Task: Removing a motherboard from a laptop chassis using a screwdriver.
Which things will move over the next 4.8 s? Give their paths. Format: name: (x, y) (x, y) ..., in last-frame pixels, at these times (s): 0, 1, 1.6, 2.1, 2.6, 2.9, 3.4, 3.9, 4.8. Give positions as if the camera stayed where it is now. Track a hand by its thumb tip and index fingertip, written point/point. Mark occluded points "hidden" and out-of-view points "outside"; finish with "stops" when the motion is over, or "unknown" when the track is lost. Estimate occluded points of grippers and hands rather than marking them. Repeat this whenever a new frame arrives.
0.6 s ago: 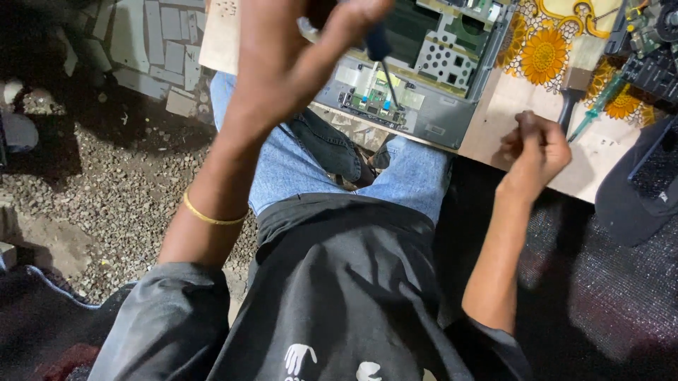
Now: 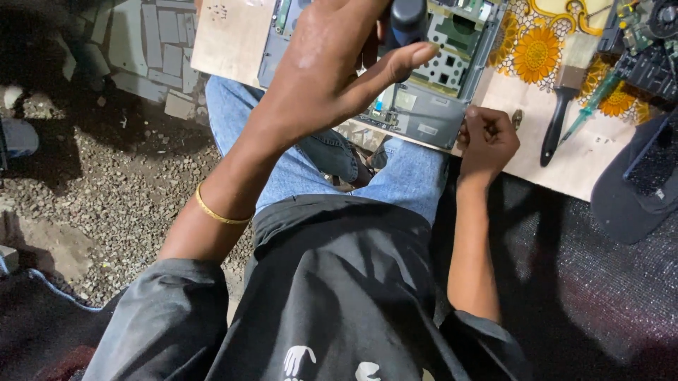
blue and black screwdriver: (407, 25) (440, 119) (442, 120) (449, 117) (457, 113) (459, 87) (448, 91) (470, 112) (471, 87)
left hand: (429, 55)/(391, 38) (455, 141)/(451, 96) (424, 151)/(440, 86) (445, 130)/(492, 105) (461, 90)/(426, 77) (444, 111)/(465, 39) (452, 129)/(448, 60) (439, 133)/(470, 48) (433, 116)/(438, 26)
right hand: (472, 109)/(473, 115) (478, 113)/(477, 121) (410, 130)/(453, 115) (422, 135)/(465, 115) (436, 117)/(482, 82) (446, 117)/(504, 67) (445, 131)/(505, 31) (443, 119)/(494, 31) (575, 83)/outside

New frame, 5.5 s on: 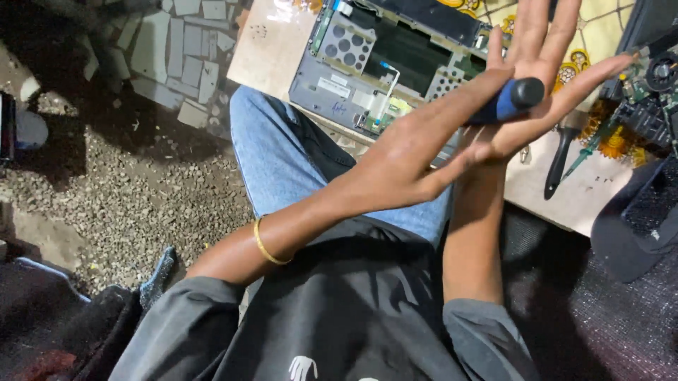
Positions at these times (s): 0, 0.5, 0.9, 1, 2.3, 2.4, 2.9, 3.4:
blue and black screwdriver: (500, 104) (468, 106) (477, 90) (464, 95) (421, 31) (416, 25) (406, 24) (375, 36)
left hand: (480, 146)/(493, 70) (501, 133)/(462, 73) (468, 121)/(490, 21) (454, 123)/(483, 49) (434, 53)/(419, 11) (432, 47)/(410, 11) (421, 43)/(400, 4) (403, 52)/(395, 11)
right hand: (602, 110)/(589, 10) (467, 124)/(542, 56) (513, 116)/(567, 35) (471, 115)/(570, 37) (509, 137)/(507, 137) (535, 143)/(526, 149) (566, 161)/(544, 175) (561, 167)/(534, 179)

